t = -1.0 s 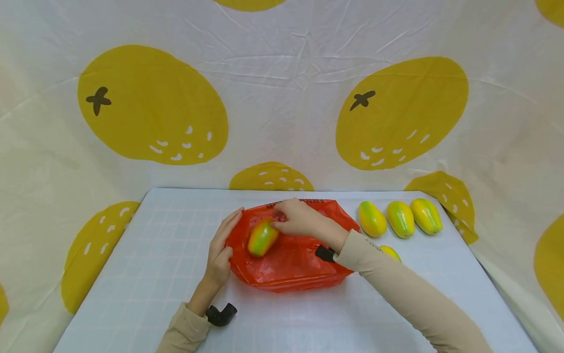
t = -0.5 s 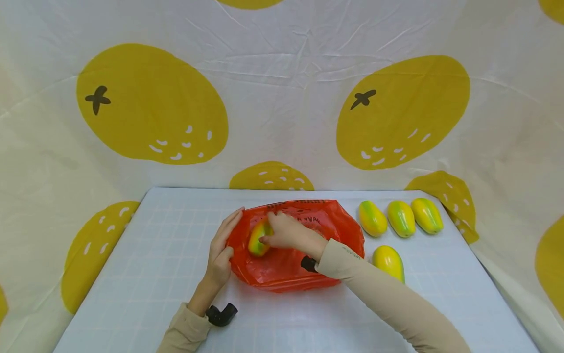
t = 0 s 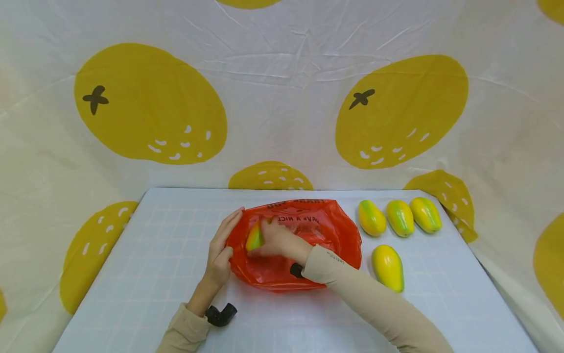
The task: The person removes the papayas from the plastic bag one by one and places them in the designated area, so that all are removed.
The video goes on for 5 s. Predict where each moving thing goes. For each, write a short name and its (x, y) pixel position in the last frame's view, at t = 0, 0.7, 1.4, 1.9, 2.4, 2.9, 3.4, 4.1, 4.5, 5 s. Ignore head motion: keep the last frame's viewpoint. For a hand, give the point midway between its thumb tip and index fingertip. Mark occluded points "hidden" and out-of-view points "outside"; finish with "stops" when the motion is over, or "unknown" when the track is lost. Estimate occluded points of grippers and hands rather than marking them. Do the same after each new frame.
yellow-green papaya: (256, 237) (256, 239) (256, 240) (257, 240) (260, 240) (268, 240) (285, 234) (318, 231) (344, 227) (379, 224)
right hand: (252, 235) (252, 238) (251, 242) (252, 240) (254, 242) (260, 242) (277, 235) (317, 232) (349, 226) (388, 224)

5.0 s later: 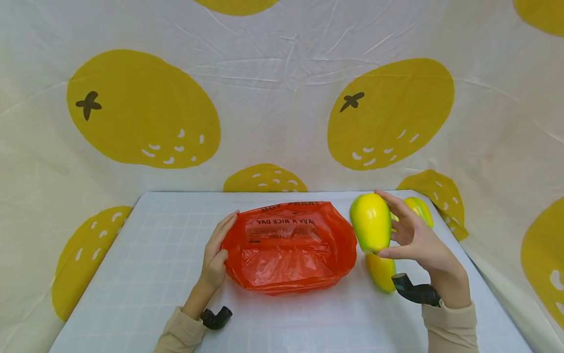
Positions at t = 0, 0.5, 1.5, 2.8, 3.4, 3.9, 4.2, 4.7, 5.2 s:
yellow-green papaya: (370, 223) (396, 222) (414, 236) (417, 263) stops
right hand: (378, 222) (405, 223) (421, 236) (420, 262) stops

